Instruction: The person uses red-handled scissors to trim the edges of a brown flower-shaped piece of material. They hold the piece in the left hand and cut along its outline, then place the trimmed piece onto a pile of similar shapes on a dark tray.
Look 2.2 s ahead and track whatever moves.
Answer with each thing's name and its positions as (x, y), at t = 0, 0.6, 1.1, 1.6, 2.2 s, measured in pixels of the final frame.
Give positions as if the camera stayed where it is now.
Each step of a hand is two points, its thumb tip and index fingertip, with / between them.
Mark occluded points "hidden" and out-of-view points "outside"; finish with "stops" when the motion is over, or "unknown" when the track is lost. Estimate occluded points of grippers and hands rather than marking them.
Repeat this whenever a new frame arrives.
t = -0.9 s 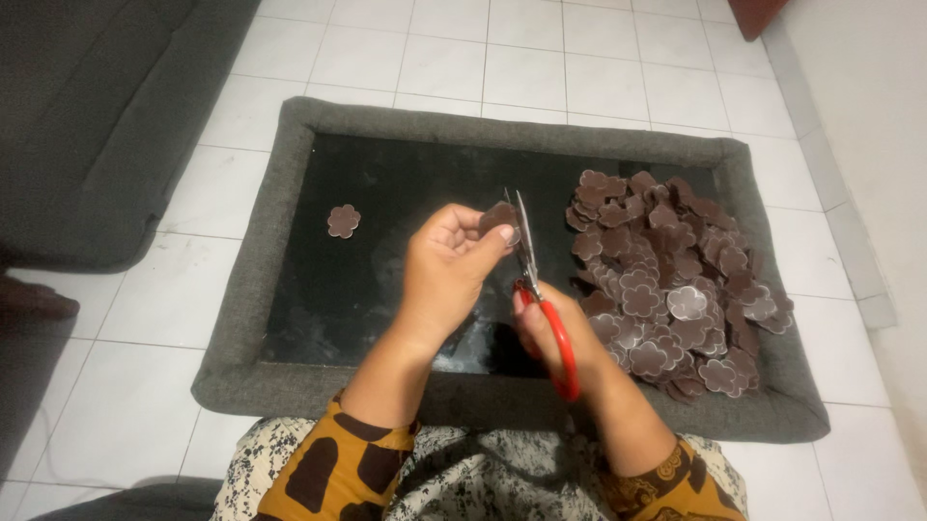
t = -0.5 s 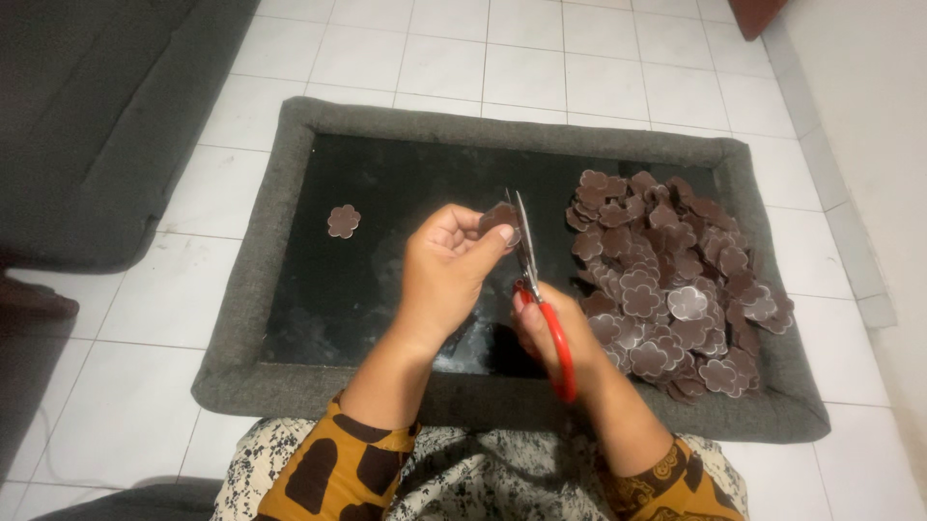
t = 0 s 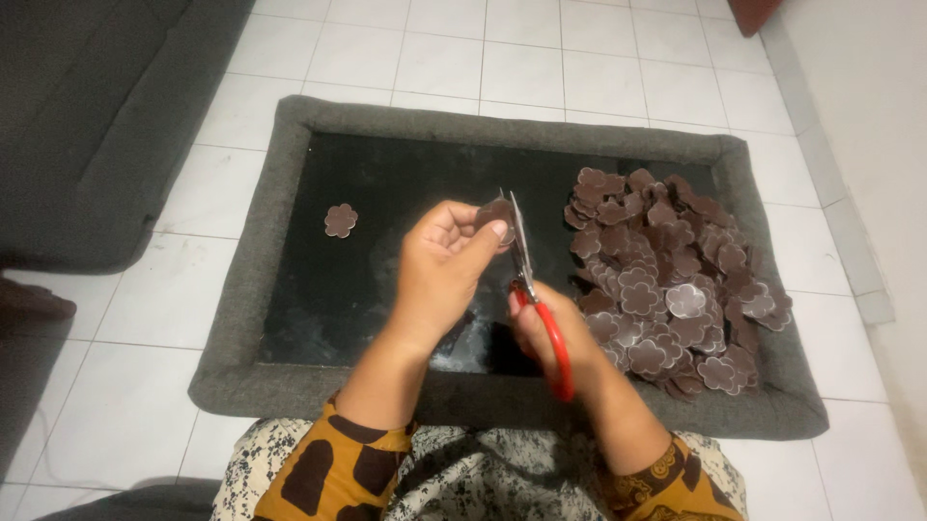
left hand: (500, 228)/(497, 220) (500, 230)/(499, 219) (495, 226)/(475, 195) (499, 228)/(485, 204) (505, 233)/(496, 216)

